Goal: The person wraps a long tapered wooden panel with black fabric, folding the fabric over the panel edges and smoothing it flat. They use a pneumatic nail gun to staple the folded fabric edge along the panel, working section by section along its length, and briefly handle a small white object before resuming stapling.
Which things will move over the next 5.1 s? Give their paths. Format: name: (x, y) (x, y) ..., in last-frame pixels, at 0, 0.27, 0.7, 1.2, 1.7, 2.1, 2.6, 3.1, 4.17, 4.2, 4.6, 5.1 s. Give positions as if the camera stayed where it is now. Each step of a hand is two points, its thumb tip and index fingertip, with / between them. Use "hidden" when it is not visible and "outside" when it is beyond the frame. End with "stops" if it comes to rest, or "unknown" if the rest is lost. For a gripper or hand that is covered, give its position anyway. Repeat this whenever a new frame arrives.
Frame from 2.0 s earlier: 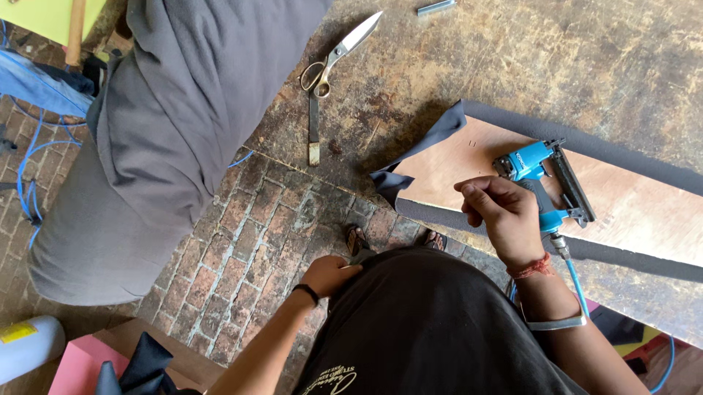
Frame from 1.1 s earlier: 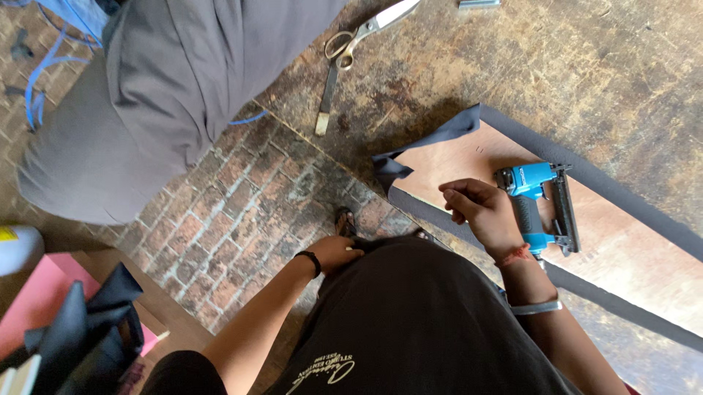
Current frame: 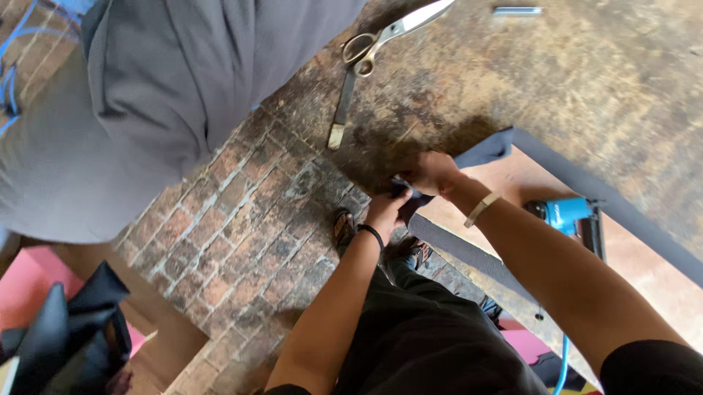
blue pneumatic staple gun: (571, 223) (571, 223) (571, 223) (571, 223) (567, 238) (488, 235) (455, 218) (534, 243) (506, 175) (504, 182) (488, 263) (473, 270)
wooden panel wrapped in black fabric: (626, 258) (607, 240) (616, 252) (624, 268) (651, 299) (651, 302) (631, 298) (633, 294) (635, 324) stops
strip of staples: (516, 11) (516, 11) (516, 11) (516, 11) (516, 11) (516, 11) (516, 11) (516, 11) (516, 11) (516, 11) (516, 11) (533, 82)
left hand: (409, 192)/(411, 196) (407, 191)/(399, 196) (402, 194)/(402, 181) (405, 184)/(405, 191) (420, 204)/(406, 205) (431, 211)/(413, 205) (435, 214)/(417, 202) (431, 211)/(409, 197) (410, 112)/(412, 101) (417, 106)/(420, 94) (472, 85)/(491, 61) (495, 93)/(504, 81)
right hand: (402, 177)/(398, 168) (406, 174)/(410, 173) (420, 194)/(422, 208) (414, 190)/(417, 207) (530, 253)/(579, 234) (477, 248)/(489, 243) (447, 234)/(466, 234) (518, 243)/(519, 238) (520, 172)/(518, 151) (520, 180)/(519, 160) (499, 264)/(508, 246) (481, 272)/(491, 254)

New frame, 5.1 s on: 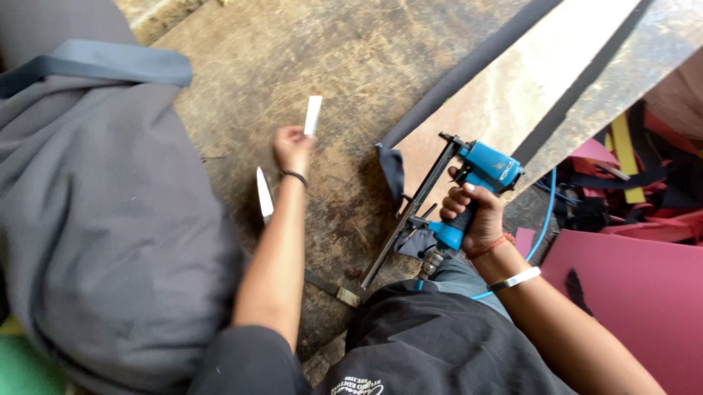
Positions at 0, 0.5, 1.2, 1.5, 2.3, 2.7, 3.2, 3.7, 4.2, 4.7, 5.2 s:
blue pneumatic staple gun: (464, 192) (461, 187) (513, 164) (526, 146) (470, 136) (449, 114) (459, 117) (459, 117) (459, 117) (461, 125) (453, 229)
wooden panel wrapped in black fabric: (522, 82) (522, 82) (522, 82) (522, 82) (522, 82) (498, 72) (500, 75) (499, 77) (506, 76) (506, 82) (500, 99)
strip of staples: (313, 115) (421, 197) (525, 162) hidden hidden hidden hidden hidden hidden hidden hidden
left hand: (313, 136)/(305, 128) (407, 196)/(402, 189) (469, 175)/(466, 155) (488, 160)/(487, 145) (406, 165)/(433, 172) (375, 229)/(379, 232) (395, 219)/(402, 221) (388, 219)/(395, 224) (409, 215)/(384, 211) (406, 215)/(390, 217) (407, 216)/(395, 220)
right hand: (466, 186)/(451, 172) (466, 186)/(444, 171) (514, 161)/(487, 147) (524, 145)/(499, 131) (460, 141)/(434, 138) (445, 141)/(431, 110) (437, 243)/(410, 219) (406, 219)/(407, 214) (403, 200)/(400, 197) (460, 148)/(460, 108) (459, 244)/(468, 240)

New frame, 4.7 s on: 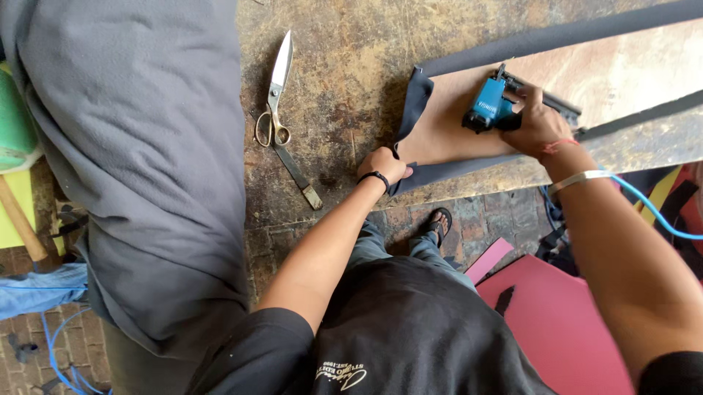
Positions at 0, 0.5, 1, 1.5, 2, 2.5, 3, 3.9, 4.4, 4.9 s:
blue pneumatic staple gun: (514, 108) (443, 201) (438, 207) (502, 81) (480, 80) (480, 80) (480, 80) (448, 124) (404, 154) (499, 60)
wooden panel wrapped in black fabric: (588, 86) (570, 102) (573, 103) (579, 67) (551, 64) (560, 63) (566, 65) (571, 55) (561, 56) (586, 64)
left hand: (410, 171)/(394, 165) (410, 173)/(397, 172) (413, 174)/(398, 172) (386, 167)/(400, 175) (383, 161)/(393, 160) (384, 171)/(380, 150) (379, 165)/(404, 174) (408, 149)/(422, 165) (410, 148)/(422, 157) (411, 151)/(418, 167)
right hand: (498, 134)/(524, 92) (441, 221)/(452, 223) (439, 224)/(459, 228) (491, 113)/(502, 79) (365, 153)/(361, 153) (394, 148)/(406, 163) (395, 157)/(410, 169) (459, 137)/(465, 123) (419, 155)/(439, 146) (500, 86)/(505, 50)

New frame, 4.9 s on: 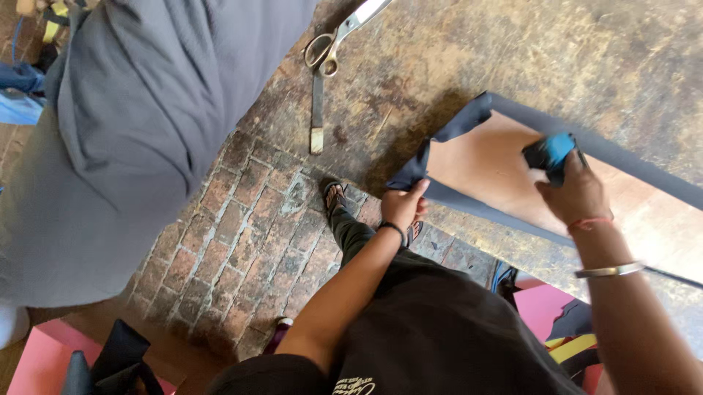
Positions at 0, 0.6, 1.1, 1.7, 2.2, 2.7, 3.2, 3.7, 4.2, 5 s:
blue pneumatic staple gun: (555, 159) (567, 189) (567, 189) (567, 189) (572, 168) (497, 124) (469, 144) (439, 169) (453, 157) (557, 189)
wooden panel wrapped in black fabric: (615, 214) (617, 213) (618, 210) (635, 211) (659, 218) (614, 217) (593, 217) (615, 193) (612, 199) (638, 218)
left hand: (425, 182)/(421, 200) (417, 183)/(416, 159) (430, 143)/(453, 156) (463, 189)/(445, 145) (463, 197)/(461, 151) (462, 188)/(466, 149) (464, 190)/(467, 165) (468, 194)/(476, 192) (464, 193)/(466, 194) (424, 165)/(425, 156)
right hand: (536, 181)/(561, 156) (423, 141)/(425, 166) (445, 165)/(443, 186) (466, 182)/(461, 183) (539, 182)/(562, 161) (486, 139)/(502, 149) (463, 158)/(482, 165) (443, 177)/(463, 185) (448, 170)/(469, 176) (528, 209)/(552, 172)

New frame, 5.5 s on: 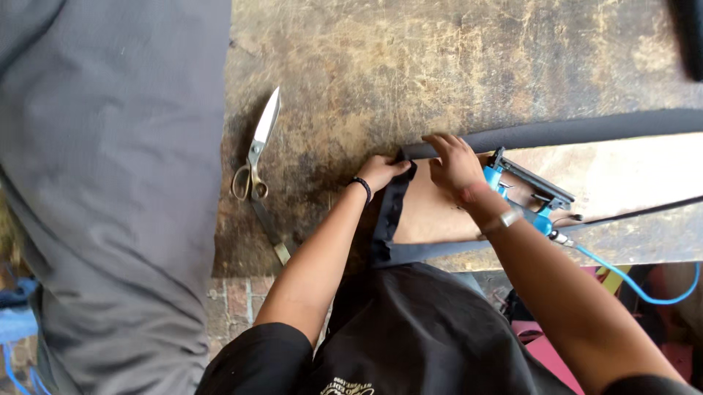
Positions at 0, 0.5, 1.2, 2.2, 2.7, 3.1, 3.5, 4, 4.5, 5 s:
blue pneumatic staple gun: (525, 197) (525, 197) (525, 197) (525, 197) (525, 197) (520, 222) (498, 237) (463, 230) (444, 224) (491, 244)
wooden panel wrapped in black fabric: (593, 181) (577, 180) (582, 184) (578, 184) (582, 193) (587, 203) (585, 213) (577, 218) (572, 223) (544, 207)
left hand: (414, 161)/(412, 166) (412, 163)/(402, 162) (397, 157)/(409, 150) (410, 177)/(407, 171) (422, 172)/(423, 190) (422, 196)/(428, 193) (430, 202)/(435, 193) (435, 205)/(445, 188) (427, 209)/(440, 183) (356, 181)/(358, 162)
right hand: (432, 158)/(423, 139) (425, 141)/(423, 140) (431, 144)/(428, 137) (412, 168)/(409, 166) (420, 186)/(416, 184) (508, 248)/(522, 220) (482, 251)/(493, 245) (447, 241)/(453, 250) (431, 238)/(438, 247) (470, 244)/(477, 259)

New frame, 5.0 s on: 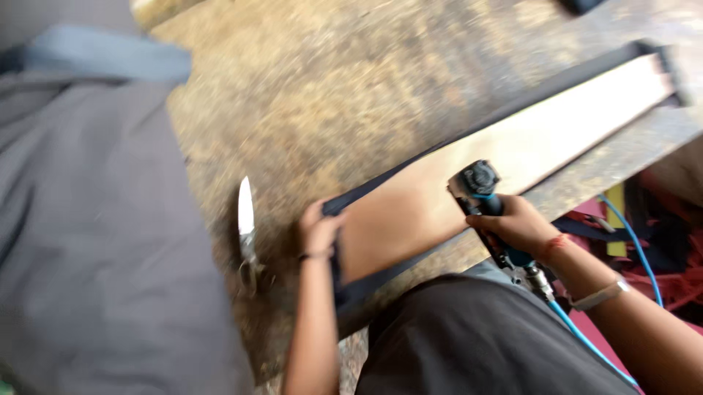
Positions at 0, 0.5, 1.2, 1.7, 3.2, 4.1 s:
blue pneumatic staple gun: (485, 208) (562, 164) (665, 80) (658, 90) stops
wooden panel wrapped in black fabric: (511, 159) (452, 183) (467, 178) (456, 177) (458, 175) (448, 187)
left hand: (343, 217)/(337, 200) (371, 198)/(362, 181) (572, 126)/(569, 104) (580, 132)/(559, 94) (576, 134)/(564, 91) (581, 110)/(571, 93)
right hand: (468, 219)/(482, 229) (554, 181)/(553, 169) (633, 104)/(640, 87) (572, 149)/(567, 156) (583, 131)/(581, 135) (634, 113)/(659, 85)

